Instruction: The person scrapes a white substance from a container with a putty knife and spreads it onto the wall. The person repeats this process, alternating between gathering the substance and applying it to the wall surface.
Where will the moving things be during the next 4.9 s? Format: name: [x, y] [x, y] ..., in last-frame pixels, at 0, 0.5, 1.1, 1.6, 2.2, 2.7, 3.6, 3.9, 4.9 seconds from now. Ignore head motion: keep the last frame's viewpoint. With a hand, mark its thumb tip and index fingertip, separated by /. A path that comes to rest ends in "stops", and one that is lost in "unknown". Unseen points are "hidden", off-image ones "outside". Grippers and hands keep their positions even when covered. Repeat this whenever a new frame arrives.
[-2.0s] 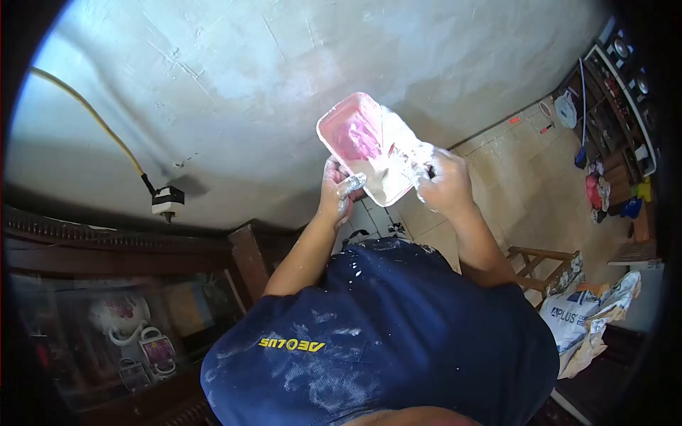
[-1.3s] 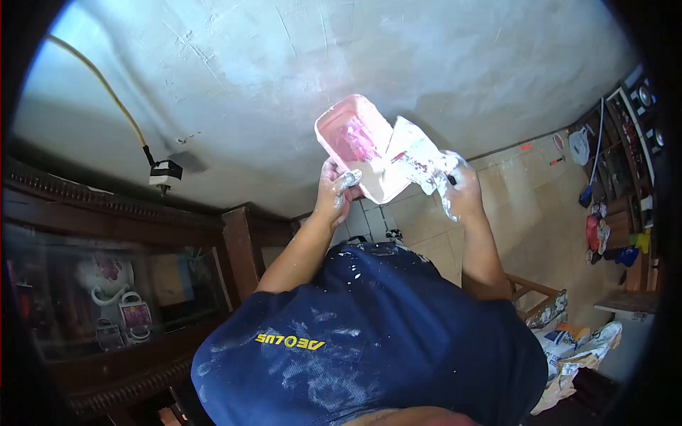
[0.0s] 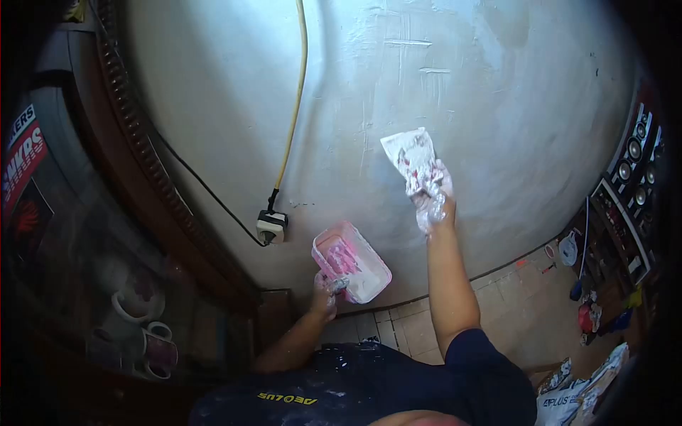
pink plastic container: [351, 262] [346, 269] [342, 282] [342, 281] [345, 284] [342, 275] [338, 277] [340, 275] [348, 278]
red putty knife: [412, 157] [389, 119] [382, 190] [398, 153] [405, 105] [401, 176] [404, 152] [437, 105] [394, 158]
left hand: [343, 278]/[334, 266] [338, 287]/[330, 272] [331, 300]/[330, 289] [331, 297]/[327, 283] [337, 300]/[332, 287] [331, 292]/[328, 280] [328, 293]/[327, 282] [328, 291]/[327, 279] [337, 289]/[337, 281]
right hand: [426, 175]/[438, 162] [395, 136]/[402, 128] [395, 202]/[393, 195] [394, 184]/[395, 180] [406, 142]/[407, 140] [417, 192]/[420, 183] [412, 180]/[409, 176] [463, 131]/[460, 115] [397, 173]/[403, 165]

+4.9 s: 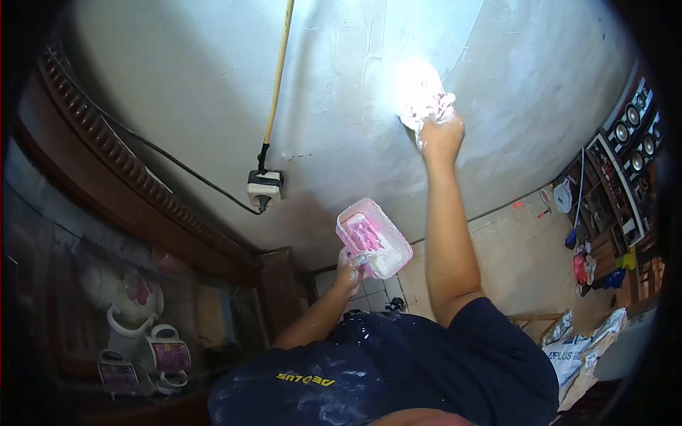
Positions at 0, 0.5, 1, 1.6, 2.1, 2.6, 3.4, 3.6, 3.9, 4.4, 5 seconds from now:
pink plastic container: [374, 239] [366, 237] [370, 239] [384, 213] [389, 201] [423, 205] [447, 191] [451, 193] [453, 185] [466, 192] [461, 184]
red putty knife: [421, 93] [419, 90] outside [466, 30] [429, 213] [456, 248] [489, 204] [483, 217] [495, 236] [498, 200] [505, 230]
left hand: [364, 254]/[361, 243] [361, 255]/[355, 246] [360, 257]/[354, 244] [374, 237]/[371, 222] [384, 223]/[377, 209] [415, 219]/[406, 212] [450, 203]/[438, 199] [454, 203]/[443, 200] [451, 196]/[446, 193] [467, 203]/[453, 197] [461, 197]/[449, 190]
right hand: [428, 111]/[432, 101] [433, 93]/[431, 86] outside [498, 51]/[490, 40] [448, 232]/[443, 225] [470, 263]/[464, 249] [497, 221]/[496, 208] [490, 234]/[487, 220] [503, 250]/[501, 240] [512, 201]/[506, 196] [514, 236]/[507, 238]

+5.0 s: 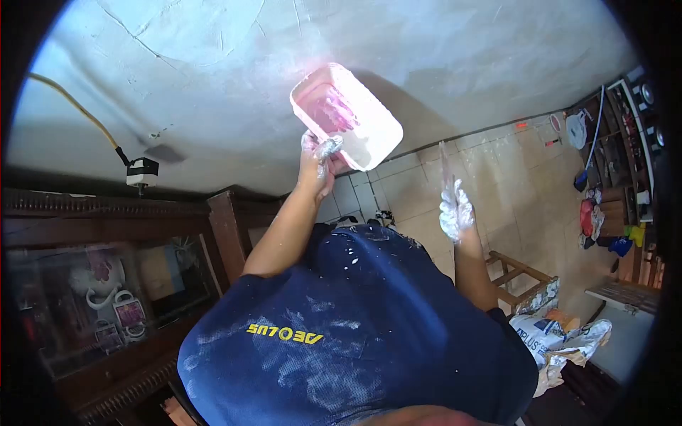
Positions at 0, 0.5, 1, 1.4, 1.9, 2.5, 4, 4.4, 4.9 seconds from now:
pink plastic container: [346, 116] [373, 134] [364, 117] [362, 132] [327, 151] [272, 168] [222, 176] [186, 160] [201, 190]
red putty knife: [447, 174] [423, 172] [457, 186] [396, 142] [367, 173] [336, 185] [243, 144] [131, 43] outside
left hand: [335, 137]/[334, 124] [371, 157]/[358, 143] [360, 141]/[343, 125] [359, 158]/[341, 134] [329, 168]/[315, 156] [277, 184]/[276, 178] [223, 195]/[226, 183] [184, 189]/[194, 168] [203, 215]/[204, 200]
right hand: [461, 184]/[448, 186] [437, 160]/[429, 166] [470, 174]/[464, 167] [417, 142]/[414, 136] [370, 149]/[371, 145] [347, 177]/[337, 177] [269, 173]/[263, 157] [151, 80]/[153, 47] [237, 9]/outside

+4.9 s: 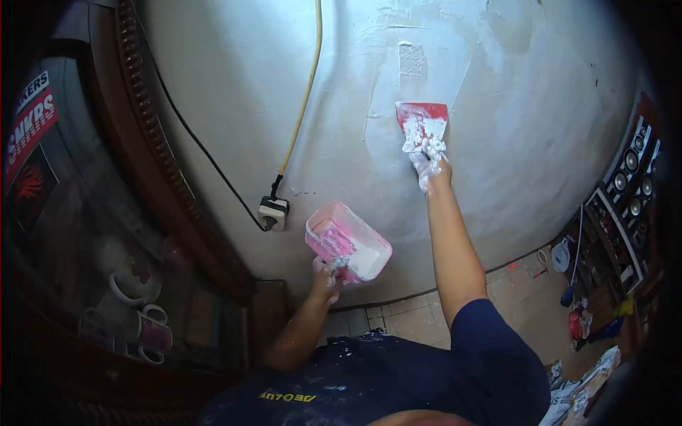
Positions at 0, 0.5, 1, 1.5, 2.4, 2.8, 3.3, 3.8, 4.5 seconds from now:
pink plastic container: [348, 242] [347, 258] [343, 261] [339, 261] [337, 265] [335, 264] [334, 265] [331, 266] [328, 268]
red putty knife: [423, 126] [414, 114] [424, 49] [431, 69] [406, 120] [422, 61] [404, 149] [393, 177] [406, 157]
left hand: [343, 261]/[341, 252] [341, 274]/[339, 265] [337, 279]/[334, 268] [333, 280]/[329, 268] [328, 283]/[322, 272] [327, 282]/[322, 270] stops
right hand: [425, 145]/[427, 135] [416, 133]/[417, 125] [431, 64]/[425, 61] [442, 92]/[433, 85] [411, 140]/[412, 138] [433, 81]/[428, 74] [413, 163]/[411, 158] [399, 191]/[399, 185] [418, 172]/[420, 162]

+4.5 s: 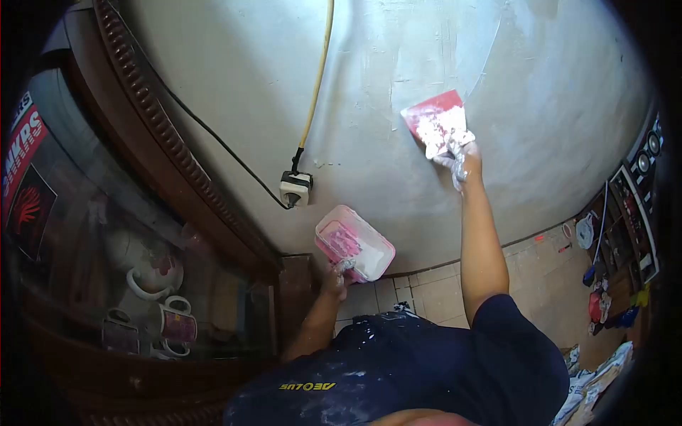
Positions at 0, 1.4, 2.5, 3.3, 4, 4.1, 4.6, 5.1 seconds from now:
pink plastic container: [355, 244] [355, 242] [388, 238] [388, 238] [380, 236] [380, 234] [371, 231] [371, 237]
red putty knife: [437, 122] [425, 187] [416, 240] [420, 256] [429, 246] [430, 242] [401, 252] [414, 192]
left hand: [350, 263]/[346, 249] [346, 261]/[340, 246] [385, 259]/[378, 240] [394, 262]/[380, 246] [381, 252]/[371, 241] [381, 252]/[371, 241] [373, 247]/[365, 239] [365, 251]/[362, 242]
right hand: [450, 138]/[452, 128] [436, 203]/[436, 194] [429, 255]/[434, 245] [431, 263]/[432, 253] [451, 262]/[436, 263] [450, 261]/[434, 260] [427, 264]/[420, 258] [430, 204]/[428, 189]

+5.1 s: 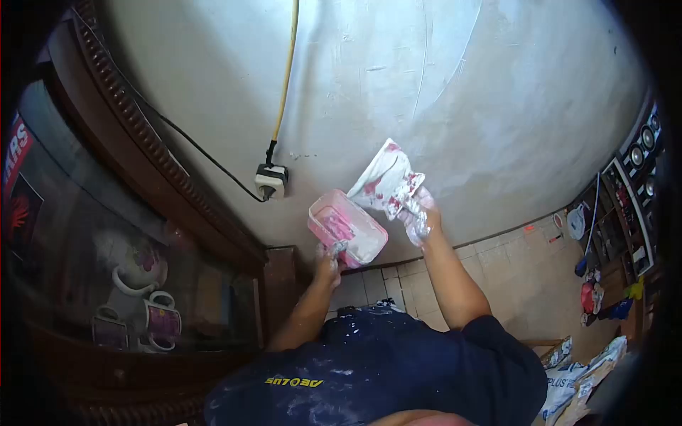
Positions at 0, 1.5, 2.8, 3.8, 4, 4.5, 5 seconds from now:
pink plastic container: [347, 228] [349, 239] [354, 236] [354, 229] [361, 229] [361, 229] [404, 207]
red putty knife: [388, 181] [446, 102] [446, 23] [431, 90] outside [412, 180] [458, 201]
left hand: [341, 242]/[339, 233] [341, 254]/[337, 246] [347, 253]/[341, 244] [348, 246]/[342, 234] [356, 246]/[349, 234] [356, 246]/[350, 235] [396, 224]/[390, 214]
right hand: [405, 193]/[404, 178] [460, 119]/[463, 110] [445, 55]/[445, 56] [453, 120]/[446, 116] outside [426, 203]/[423, 197] [473, 213]/[473, 197]

